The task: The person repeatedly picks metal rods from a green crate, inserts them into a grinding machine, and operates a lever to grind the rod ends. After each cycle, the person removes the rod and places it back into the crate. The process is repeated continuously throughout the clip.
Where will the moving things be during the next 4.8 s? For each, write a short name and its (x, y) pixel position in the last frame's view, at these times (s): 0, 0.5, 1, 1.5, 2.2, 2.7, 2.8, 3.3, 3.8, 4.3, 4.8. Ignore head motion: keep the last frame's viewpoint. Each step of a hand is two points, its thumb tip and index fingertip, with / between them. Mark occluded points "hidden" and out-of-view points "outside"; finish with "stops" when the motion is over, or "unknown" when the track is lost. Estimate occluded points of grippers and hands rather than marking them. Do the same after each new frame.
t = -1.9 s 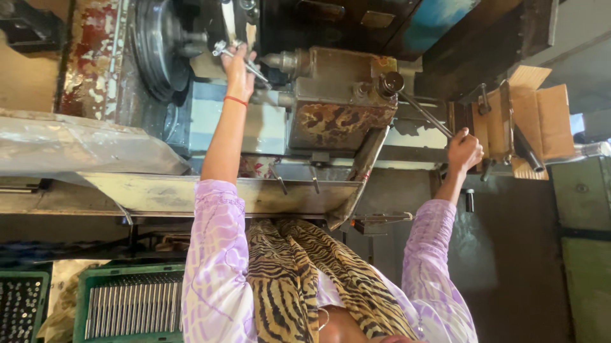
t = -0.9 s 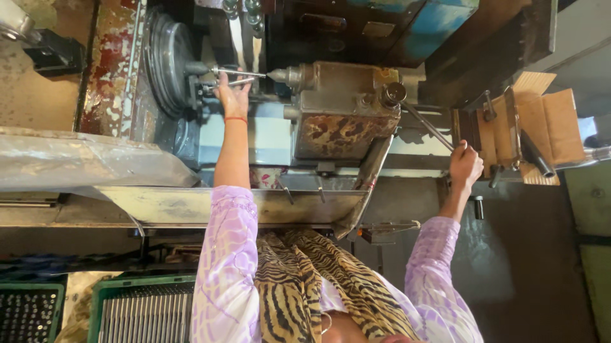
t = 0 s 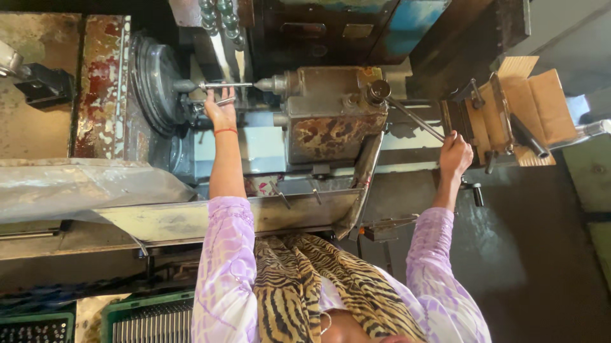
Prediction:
steel tailstock lever: (417, 120) (417, 122) (419, 124) (418, 124) (424, 124) (427, 129) stops
steel rod: (219, 103) (217, 105) (216, 104) (214, 104) (214, 104) (218, 132) (228, 174) (189, 282) (161, 342) (161, 342) (199, 340)
metal ring clamp (lathe dog): (198, 109) (196, 110) (194, 108) (193, 108) (191, 109) (218, 124) (231, 167) (188, 278) (159, 341) (155, 341) (220, 285)
small metal key: hidden hidden hidden hidden hidden hidden hidden (265, 267) (180, 324) hidden hidden
left hand: (202, 76)/(203, 73) (203, 80)/(202, 76) (200, 79)/(200, 75) (200, 77)/(201, 72) (196, 73)/(200, 69) (238, 126)/(235, 134) (250, 172)/(241, 174) (201, 266)/(205, 267) (167, 320)/(172, 336) (157, 325)/(164, 324) outside/(203, 333)
right hand: (454, 123)/(451, 135) (459, 128)/(453, 141) (448, 141)/(457, 136) (441, 138)/(452, 144) (439, 148)/(468, 138) (395, 228)/(389, 234) (398, 231)/(391, 236) (254, 265)/(253, 264) (172, 316)/(177, 322) (165, 328)/(164, 319) (243, 286)/(243, 276)

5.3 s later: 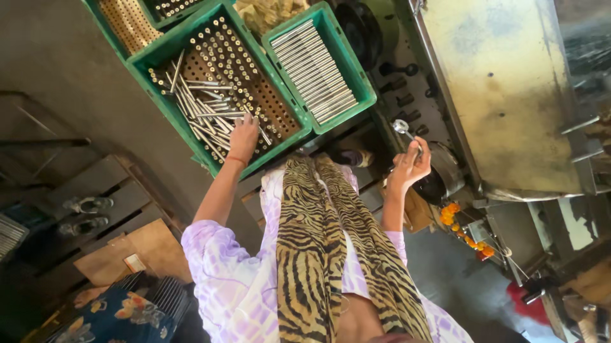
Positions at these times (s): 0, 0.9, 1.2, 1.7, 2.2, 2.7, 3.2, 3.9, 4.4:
steel rod: (258, 128) (316, 128) (348, 138) (369, 133) (357, 135) (385, 147) (392, 166) (365, 157) (297, 112)
metal ring clamp (lathe dog): (400, 126) (365, 106) (373, 102) (374, 120) (382, 113) (395, 131) (407, 140) (386, 130) (292, 89)
small metal key: hidden hidden hidden hidden (395, 135) (410, 154) (420, 178) (400, 152) hidden
left hand: (255, 125)/(256, 118) (325, 96)/(327, 73) (371, 118)/(375, 96) (385, 137)/(382, 126) (395, 125)/(390, 122) (411, 148)/(409, 139) (422, 155)/(418, 147) (393, 133)/(390, 134) (293, 74)/(293, 90)
right hand: (414, 142)/(414, 139) (385, 122)/(385, 115) (392, 124)/(393, 116) (402, 135)/(390, 131) (392, 139)/(396, 138) (413, 161)/(413, 150) (409, 192)/(421, 193) (398, 156)/(399, 169) (382, 179)/(383, 188)

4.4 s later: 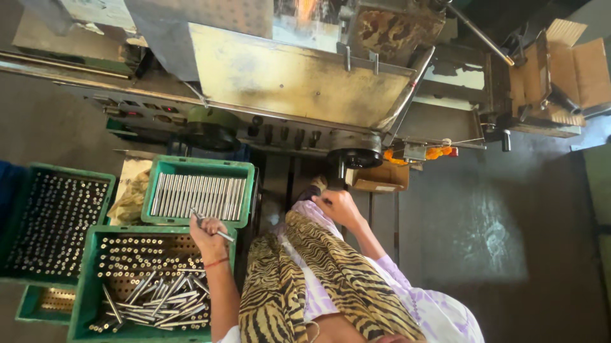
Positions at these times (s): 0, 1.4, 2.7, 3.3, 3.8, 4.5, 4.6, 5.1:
steel tailstock lever: (480, 35) (472, 31) (470, 36) (467, 40) (470, 34) stops
steel rod: (214, 229) (319, 4) (313, 7) outside outside outside outside outside
metal ring clamp (lathe dog): (198, 218) hidden hidden outside outside outside outside outside
left hand: (187, 210)/(198, 219) outside outside outside outside outside outside outside
right hand: (313, 200)/(322, 203) (499, 32)/(499, 46) (507, 42)/(500, 59) (501, 50)/(496, 66) (508, 40)/(502, 57) (508, 42)/(501, 59) (508, 42)/(502, 58) (501, 45)/(500, 60)

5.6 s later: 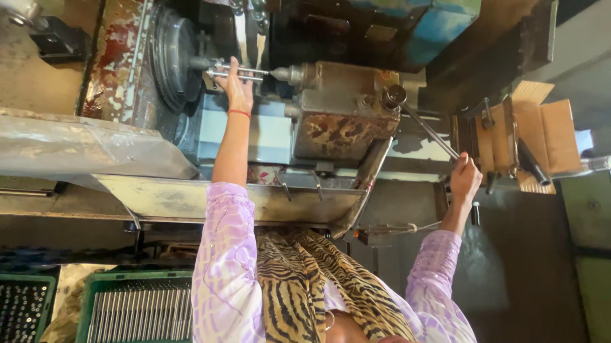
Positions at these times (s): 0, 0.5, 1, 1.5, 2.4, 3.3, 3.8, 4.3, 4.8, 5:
steel rod: (238, 77) (239, 81) (206, 163) (174, 264) (140, 326) (138, 308) (183, 311) (192, 308) hidden hidden
metal ring clamp (lathe dog): (212, 73) (213, 71) (202, 161) (168, 270) (131, 339) (121, 327) (205, 272) (236, 274) (220, 295) (200, 311)
small metal key: hidden hidden hidden (205, 265) (150, 327) hidden hidden hidden hidden hidden
left hand: (234, 47)/(216, 49) (223, 41)/(218, 46) (222, 159)/(220, 167) (183, 255)/(178, 266) (138, 317)/(143, 334) (135, 310)/(133, 309) (189, 324)/(189, 313) outside outside (154, 338)/(153, 324)
right hand: (465, 146)/(459, 154) (446, 193)/(436, 199) (388, 230)/(383, 235) (205, 264)/(205, 268) (149, 315)/(155, 321) (133, 325)/(133, 314) (230, 276)/(229, 266) (256, 279)/(256, 270) (240, 298)/(241, 288) (223, 310)/(222, 300)

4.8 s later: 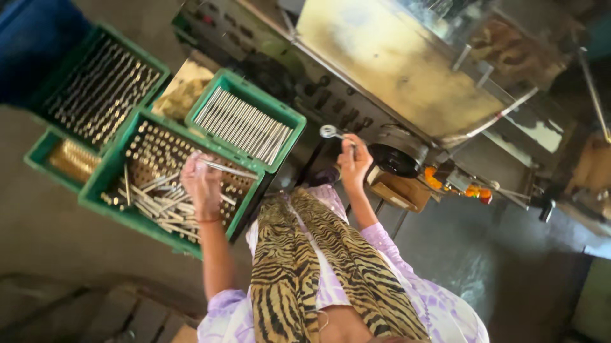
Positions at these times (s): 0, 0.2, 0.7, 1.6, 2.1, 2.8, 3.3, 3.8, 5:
steel rod: (227, 170) (275, 163) (327, 155) (319, 156) (330, 164) (332, 165) (302, 174) (240, 168) outside
metal ring clamp (lathe dog): (328, 131) (311, 132) (334, 131) (328, 128) (334, 139) (336, 140) (306, 138) (225, 149) hidden
small metal key: hidden hidden hidden (347, 144) (354, 157) (359, 160) (339, 164) (366, 170) hidden
left hand: (210, 158)/(212, 147) (268, 130)/(271, 121) (340, 140)/(336, 125) (342, 136)/(337, 132) (350, 145)/(345, 140) (351, 146)/(345, 143) (305, 130)/(302, 138) (216, 136)/(224, 150) outside
right hand: (345, 142)/(346, 137) (332, 140)/(330, 134) (356, 144)/(355, 138) (343, 144)/(351, 141) (354, 157)/(355, 155) (354, 172)/(351, 172) (332, 170)/(341, 175) (357, 172)/(362, 181) outside

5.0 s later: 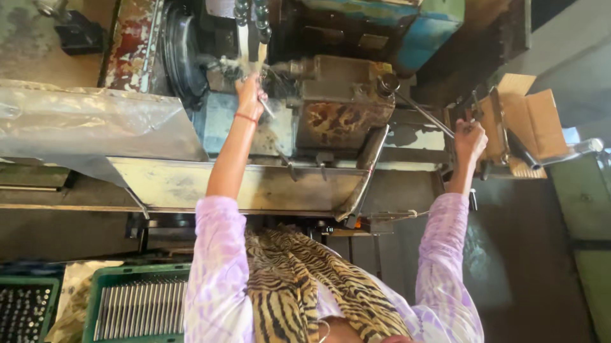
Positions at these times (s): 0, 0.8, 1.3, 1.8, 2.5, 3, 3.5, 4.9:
steel tailstock lever: (425, 113) (422, 110) (420, 113) (421, 108) (420, 108) (420, 111) (422, 112) (424, 138)
steel rod: hidden hidden (247, 72) (258, 64) (246, 76) (242, 70) (241, 72) (181, 251)
steel rod: (264, 104) (258, 100) (257, 86) (266, 59) (251, 70) (247, 64) (249, 65) (240, 80)
metal ring clamp (lathe dog): hidden hidden (225, 65) (236, 49) (222, 68) (217, 68) (217, 69) (181, 248)
metal ring clamp (lathe dog): hidden hidden hidden (245, 47) (229, 64) (223, 62) (223, 62) hidden
left hand: (259, 59)/(254, 67) (251, 64)/(239, 58) (248, 58)/(240, 56) (264, 45)/(248, 39) (250, 60)/(228, 54) (245, 58)/(217, 49) (244, 53)/(213, 44) (193, 237)/(188, 242)
right hand: (455, 110)/(462, 118) (457, 117)/(454, 130) (455, 124)/(452, 138) (460, 118)/(458, 133) (461, 117)/(457, 132) (454, 125)/(452, 139) (449, 135)/(456, 143) (239, 240)/(238, 244)

